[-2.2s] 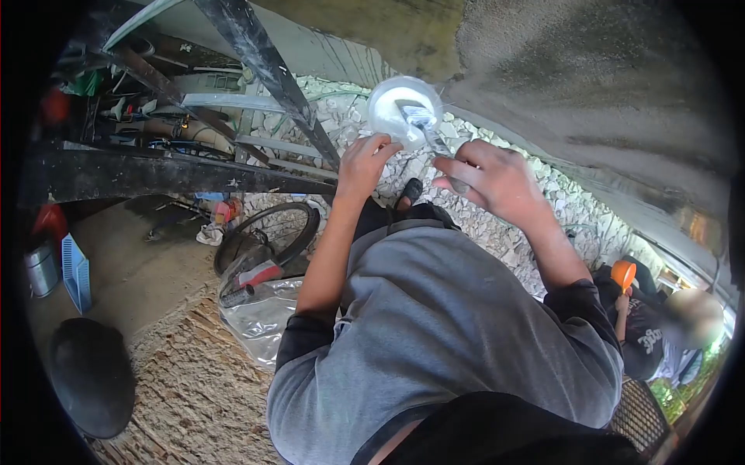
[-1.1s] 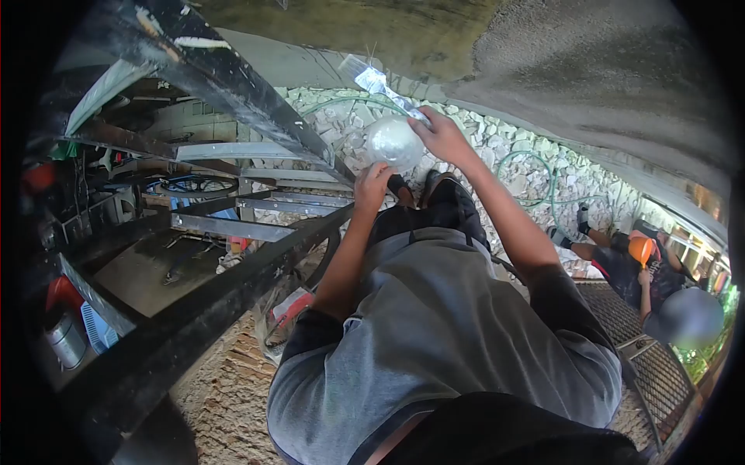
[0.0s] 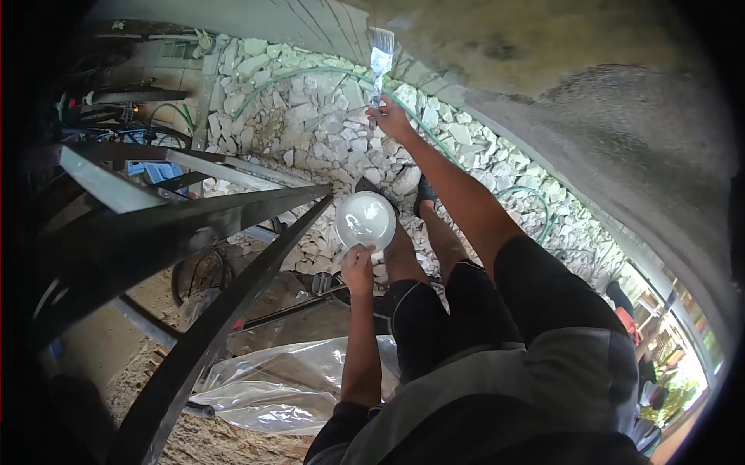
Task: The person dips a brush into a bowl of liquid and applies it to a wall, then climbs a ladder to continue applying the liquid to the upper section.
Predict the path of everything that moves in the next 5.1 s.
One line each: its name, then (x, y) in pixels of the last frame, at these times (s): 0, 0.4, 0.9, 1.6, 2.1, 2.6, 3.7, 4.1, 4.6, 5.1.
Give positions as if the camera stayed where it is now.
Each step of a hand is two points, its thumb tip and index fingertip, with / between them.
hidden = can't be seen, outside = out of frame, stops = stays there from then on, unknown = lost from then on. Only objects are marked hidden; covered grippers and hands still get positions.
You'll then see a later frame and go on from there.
clear plastic bowl: (365, 221) (367, 214) (381, 217) (381, 219) (389, 215) (379, 225) (377, 177) (386, 167) (385, 160) (373, 151)
paint brush: (380, 67) (370, 77) (333, 52) (254, 50) (364, 90) (261, 62) (395, 186) (413, 173) (421, 173) (405, 142)
left hand: (368, 253)/(372, 246) (370, 246)/(374, 238) (383, 248)/(386, 241) (385, 246)/(388, 238) (390, 245)/(393, 239) (388, 242)/(390, 236) (377, 211)/(381, 206) (383, 198)/(388, 192) (382, 191)/(389, 187) (372, 182)/(376, 178)
right hand: (366, 112)/(371, 101) (346, 102)/(346, 100) (324, 110)/(324, 97) (266, 117)/(267, 106) (345, 110)/(345, 109) (252, 100)/(251, 95) (430, 211)/(431, 197) (439, 204)/(441, 188) (441, 204)/(446, 191) (440, 196)/(432, 189)

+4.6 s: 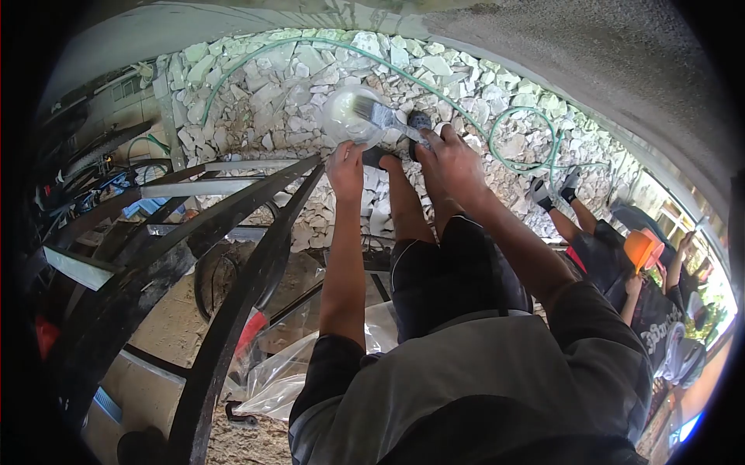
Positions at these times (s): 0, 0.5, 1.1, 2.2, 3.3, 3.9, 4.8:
clear plastic bowl: (352, 117) (335, 112) (326, 122) (332, 129) (341, 135) (353, 142) (352, 148)
paint brush: (390, 121) (355, 94) (398, 66) (410, 69) (388, 55) (350, 36) (326, 31)
left hand: (359, 151)/(363, 144) (344, 145)/(347, 139) (333, 155)/(335, 148) (340, 159)/(341, 152) (350, 165)/(351, 160) (359, 172)/(361, 167) (359, 177)/(361, 172)
right hand: (423, 150)/(426, 133) (414, 143)/(403, 136) (388, 75)/(381, 80) (399, 75)/(396, 82) (374, 69)/(376, 73) (345, 81)/(348, 78) (322, 82)/(325, 74)

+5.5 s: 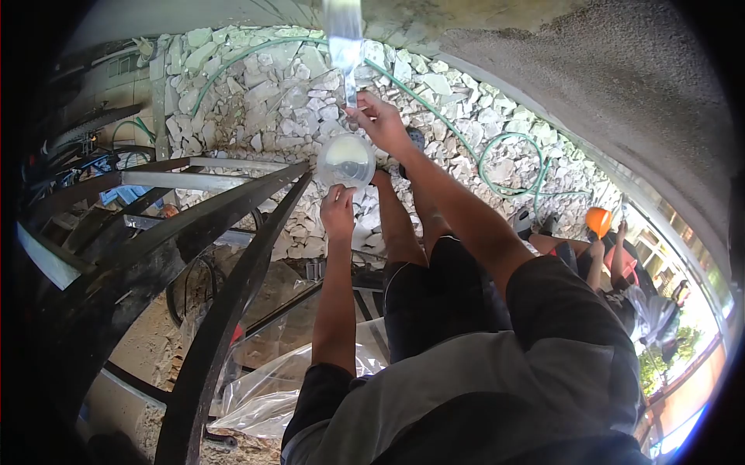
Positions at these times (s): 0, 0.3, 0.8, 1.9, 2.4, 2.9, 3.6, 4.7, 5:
clear plastic bowl: (346, 163) (348, 159) (348, 161) (353, 119) (349, 102) (372, 45) (355, 127) (355, 180) (356, 171)
paint brush: (346, 52) (380, 49) (366, 47) (379, 121) (443, 139) (452, 141) (458, 152) (401, 82) (383, 45)
left hand: (351, 194)/(353, 189) (353, 190)/(355, 185) (352, 190)/(353, 186) (355, 151)/(360, 145) (347, 136)/(357, 123) (356, 99)/(377, 83) (358, 169)/(368, 154) (360, 199)/(365, 192) (362, 193)/(366, 186)
right hand: (351, 110)/(351, 101) (374, 87)/(377, 84) (376, 82)/(375, 79) (418, 145)/(422, 135) (474, 173)/(477, 165) (484, 177)/(487, 171) (473, 185)/(479, 181) (411, 98)/(420, 104) (385, 59)/(391, 70)

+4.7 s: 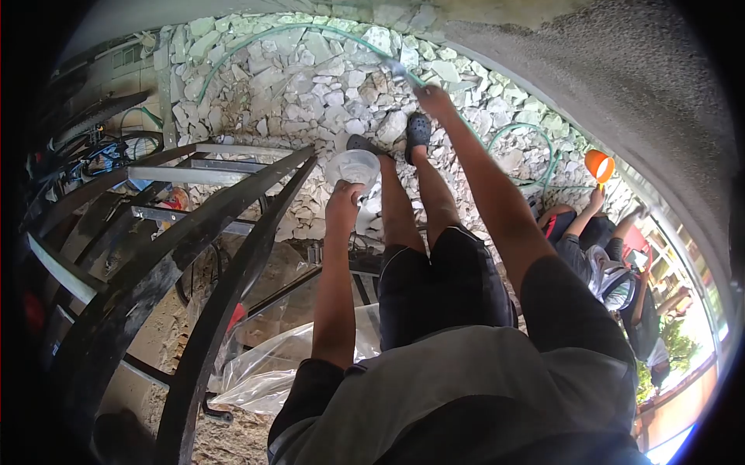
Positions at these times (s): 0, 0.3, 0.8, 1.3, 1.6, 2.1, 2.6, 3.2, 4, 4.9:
clear plastic bowl: (353, 172) (354, 163) (357, 165) (359, 156) (357, 146) (350, 154) (348, 152) (353, 160) (361, 168) (368, 162)
paint brush: (403, 72) (385, 34) (385, 46) (397, 38) (403, 61) (414, 48) (417, 40) (432, 48) (444, 53) (427, 56)
left hand: (357, 191)/(362, 184) (359, 185)/(364, 178) (362, 187)/(366, 179) (363, 177)/(367, 169) (361, 168)/(365, 161) (353, 174)/(356, 167) (351, 173)/(355, 165) (355, 180)/(358, 172) (363, 189)/(367, 179) (368, 180)/(372, 173)
right hand: (412, 90)/(422, 94) (388, 48)/(393, 59) (381, 76)/(390, 79) (395, 54)/(402, 59) (404, 81)/(412, 83) (414, 83)/(418, 83) (413, 56)/(418, 63) (429, 66)/(434, 72) (442, 74)/(448, 80) (418, 80)/(423, 84)

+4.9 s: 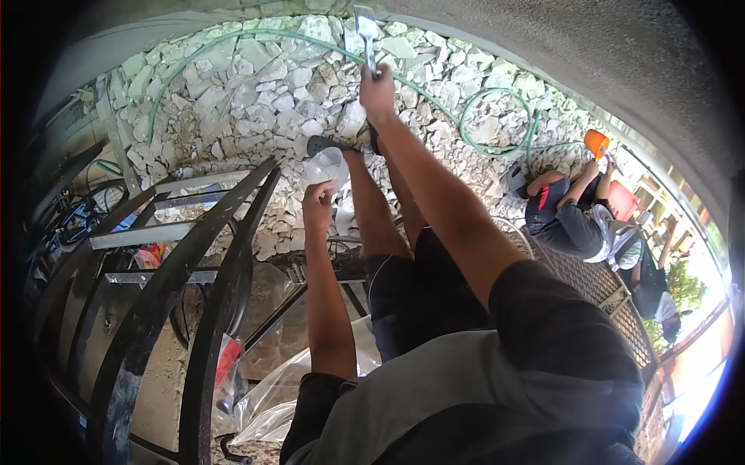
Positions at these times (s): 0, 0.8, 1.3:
paint brush: (368, 35) (392, 61) (365, 30)
left hand: (330, 189)/(332, 180) (346, 187)/(349, 178) (346, 189)/(348, 179)
right hand: (362, 65)/(370, 68) (395, 84)/(401, 86) (366, 49)/(375, 47)

